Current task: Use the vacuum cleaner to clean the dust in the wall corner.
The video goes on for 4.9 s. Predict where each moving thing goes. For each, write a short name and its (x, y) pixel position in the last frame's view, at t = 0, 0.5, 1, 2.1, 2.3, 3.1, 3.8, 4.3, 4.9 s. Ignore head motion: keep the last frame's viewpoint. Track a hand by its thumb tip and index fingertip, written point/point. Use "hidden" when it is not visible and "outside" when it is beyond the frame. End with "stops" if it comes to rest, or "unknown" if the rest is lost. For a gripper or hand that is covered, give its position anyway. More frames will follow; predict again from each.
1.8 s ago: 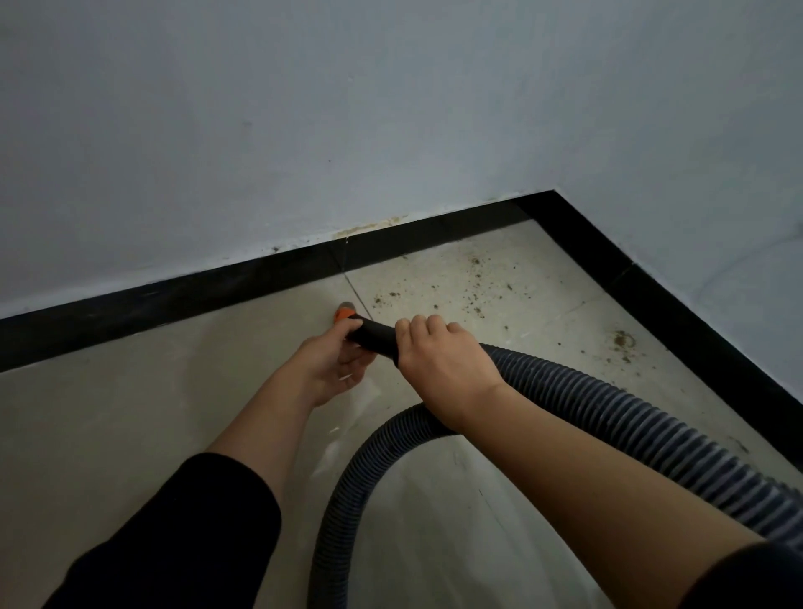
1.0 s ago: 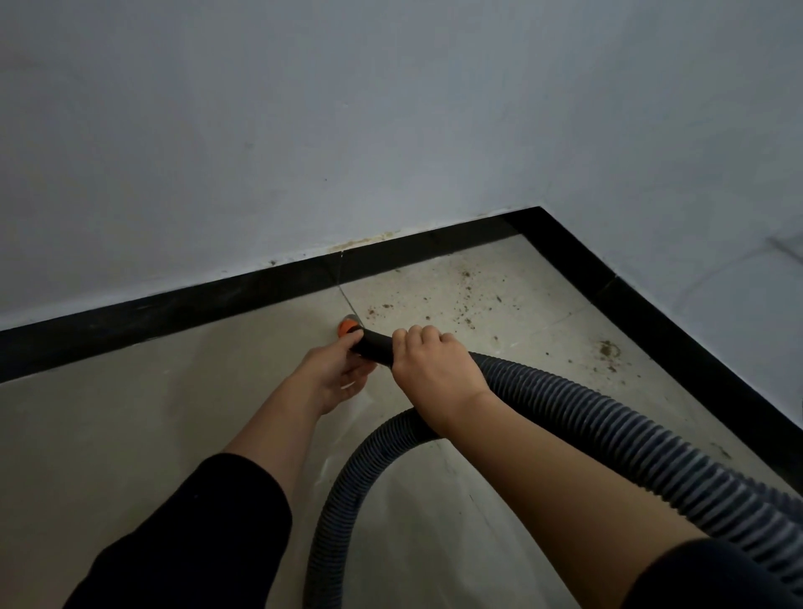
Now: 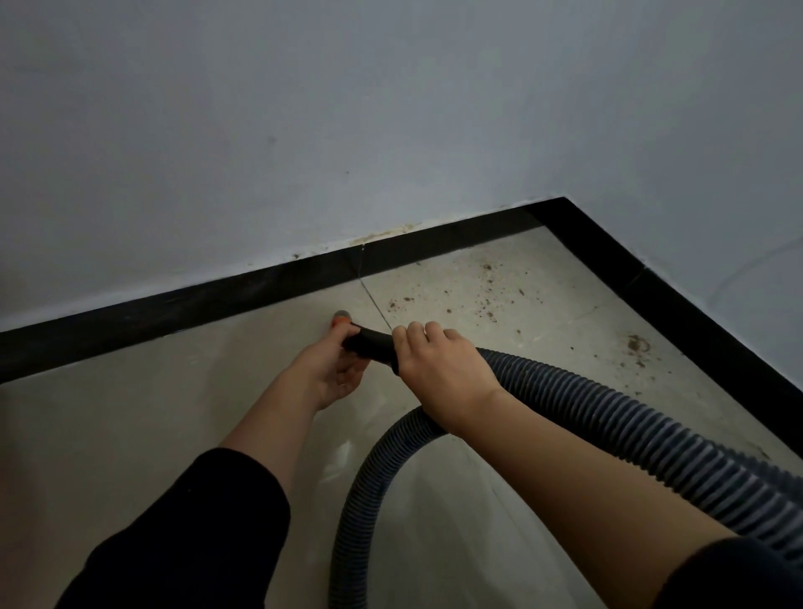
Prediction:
vacuum hose with black handle and orange-tipped nozzle: (378, 345) (360, 322) (363, 330) (432, 353) (437, 354) (428, 372) (423, 377) (454, 361) (443, 352)
left hand: (360, 328)/(366, 345) (341, 309)/(344, 322) (342, 314)/(351, 329) (398, 340)/(392, 359) (402, 344)/(392, 365) (389, 359)/(374, 371) (387, 372)/(369, 381) (421, 356)/(410, 362) (398, 342)/(397, 351)
right hand: (417, 358)/(402, 325) (396, 337)/(385, 303) (400, 346)/(382, 307) (460, 374)/(454, 343) (464, 378)/(458, 346) (453, 397)/(443, 354) (449, 404)/(439, 358) (483, 380)/(476, 346) (474, 365)/(462, 336)

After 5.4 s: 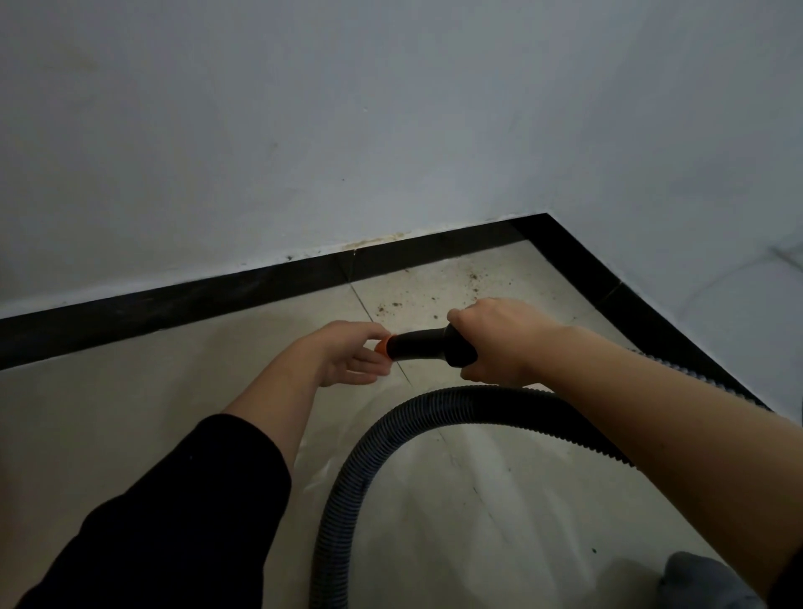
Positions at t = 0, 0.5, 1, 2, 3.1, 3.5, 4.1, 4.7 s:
vacuum hose with black handle and orange-tipped nozzle: (429, 344) (447, 345) (438, 336) (399, 332) (415, 332) (405, 320) (425, 324) (468, 318)
left hand: (388, 335)/(389, 343) (411, 340)/(410, 348) (399, 331)/(402, 336) (373, 322)/(372, 316) (383, 319)/(383, 320) (384, 307)/(384, 304) (410, 312)/(401, 319) (448, 309)/(448, 317)
right hand: (456, 355)/(448, 330) (477, 357)/(468, 333) (463, 349)/(458, 324) (429, 345)/(418, 313) (445, 345)/(434, 314) (435, 329)/(425, 304) (457, 334)/(448, 309) (490, 332)/(483, 307)

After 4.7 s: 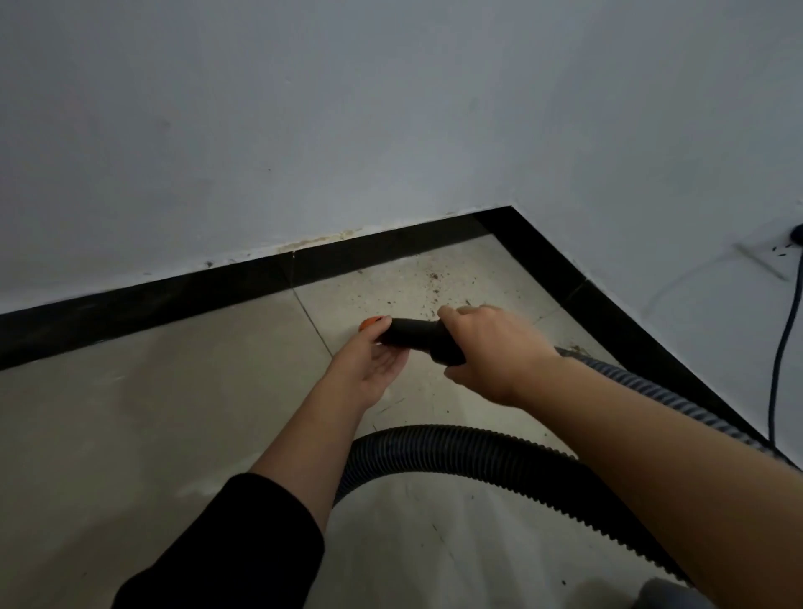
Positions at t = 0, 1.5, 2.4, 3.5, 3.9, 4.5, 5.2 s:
vacuum hose with black handle and orange-tipped nozzle: (419, 335) (440, 350) (455, 362) (418, 350) (426, 346) (420, 340) (405, 347)
left hand: (396, 324)/(397, 332) (407, 339)/(392, 354) (423, 361)/(413, 367) (372, 345)/(375, 350) (387, 337)/(386, 344) (395, 324)/(394, 338) (403, 345)/(397, 359)
right hand: (443, 354)/(435, 324) (466, 373)/(462, 342) (489, 383)/(483, 350) (446, 367)/(439, 334) (453, 363)/(446, 327) (454, 359)/(440, 322) (455, 374)/(446, 327)

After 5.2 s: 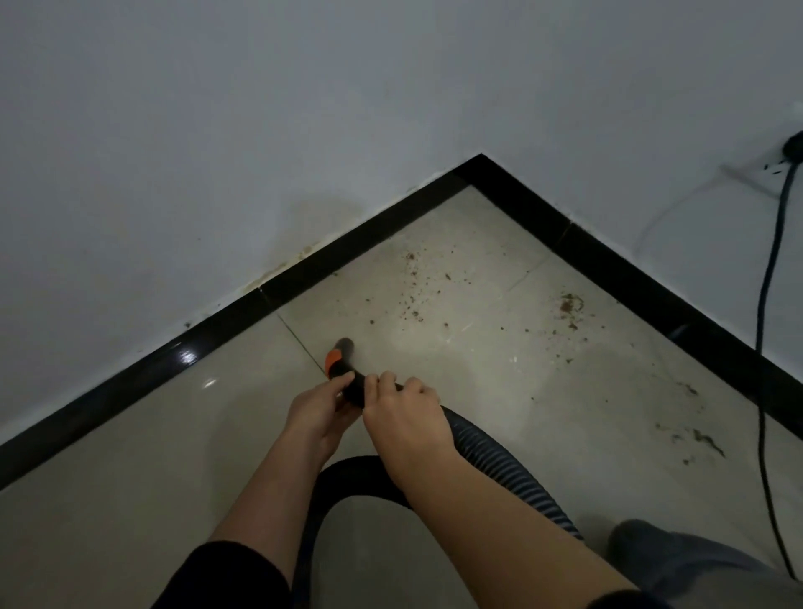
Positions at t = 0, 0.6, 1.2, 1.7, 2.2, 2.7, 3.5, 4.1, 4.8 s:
vacuum hose with black handle and orange-tipped nozzle: (354, 387) (389, 366) (365, 361) (342, 351) (322, 353) (317, 346) (337, 338) (360, 344) (385, 356)
left hand: (358, 379)/(360, 385) (387, 350)/(381, 356) (362, 346)/(357, 349) (337, 333)/(328, 339) (314, 337)/(308, 343) (309, 329)/(303, 335) (334, 323)/(328, 327) (358, 327)/(352, 331) (384, 338)/(381, 340)
right hand: (392, 413)/(382, 367) (420, 382)/(411, 354) (389, 375)/(378, 341) (365, 367)/(351, 331) (342, 369)/(326, 330) (337, 360)/(322, 324) (355, 355)/(345, 317) (377, 364)/(371, 331) (408, 375)/(398, 350)

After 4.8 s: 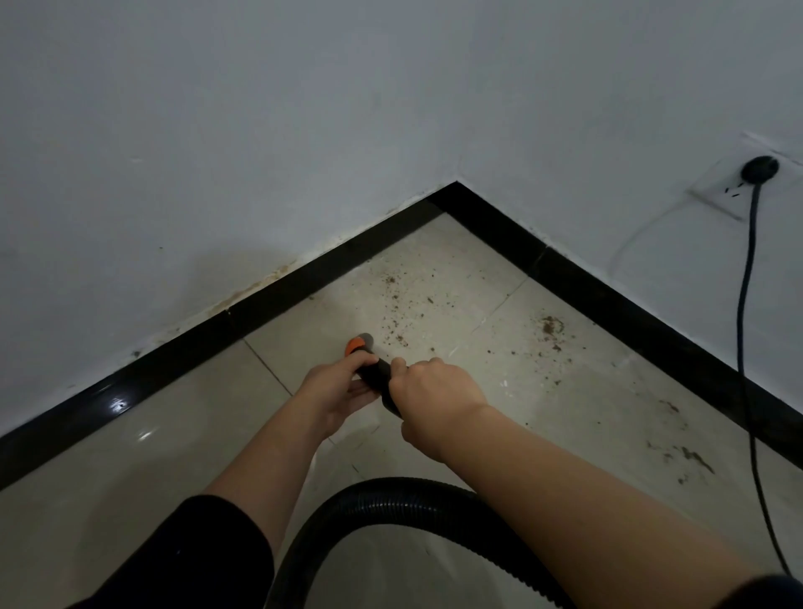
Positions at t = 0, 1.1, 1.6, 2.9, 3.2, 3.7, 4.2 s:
vacuum hose with black handle and orange-tipped nozzle: (380, 379) (426, 390) (394, 369) (323, 338) (325, 334) (330, 332) (342, 317)
left hand: (376, 360)/(370, 364) (423, 373)/(421, 378) (394, 355)/(392, 359) (318, 322)/(317, 328) (320, 317)/(316, 324) (324, 315)/(325, 321) (339, 303)/(340, 308)
right hand: (412, 397)/(398, 370) (459, 410)/(446, 386) (427, 387)/(413, 360) (347, 355)/(335, 318) (346, 348)/(337, 314) (349, 345)/(341, 310) (359, 332)/(355, 298)

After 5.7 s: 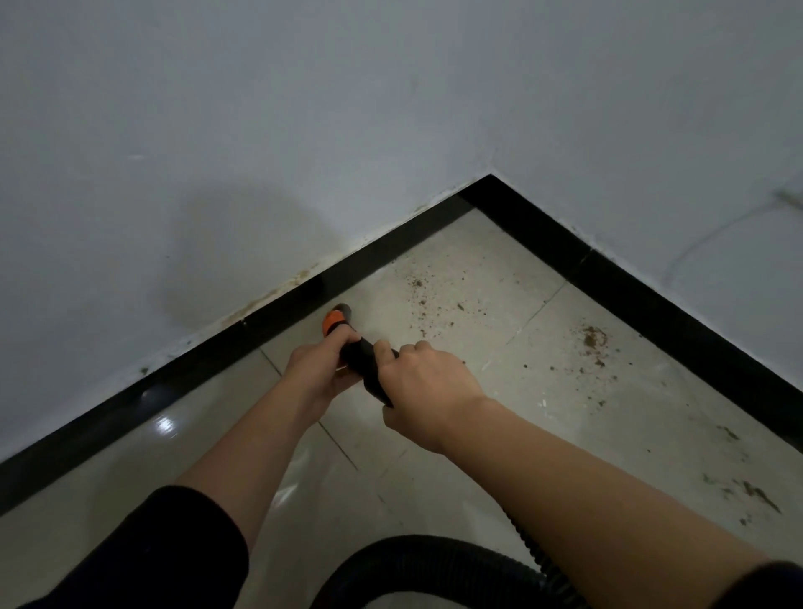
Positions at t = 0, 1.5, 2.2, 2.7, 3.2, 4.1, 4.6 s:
vacuum hose with black handle and orange-tipped nozzle: (361, 357) (433, 385) (464, 413) (483, 419) (471, 395) (430, 357) (423, 346)
left hand: (359, 337)/(358, 344) (429, 365)/(432, 368) (466, 391)/(467, 390) (486, 395)/(489, 404) (472, 373)/(472, 373) (427, 338)/(427, 346) (419, 327)/(419, 334)
right hand: (388, 386)/(381, 346) (470, 421)/(458, 388) (507, 461)/(493, 432) (527, 466)/(512, 436) (508, 433)/(495, 401) (461, 383)/(450, 352) (450, 372)/(441, 338)

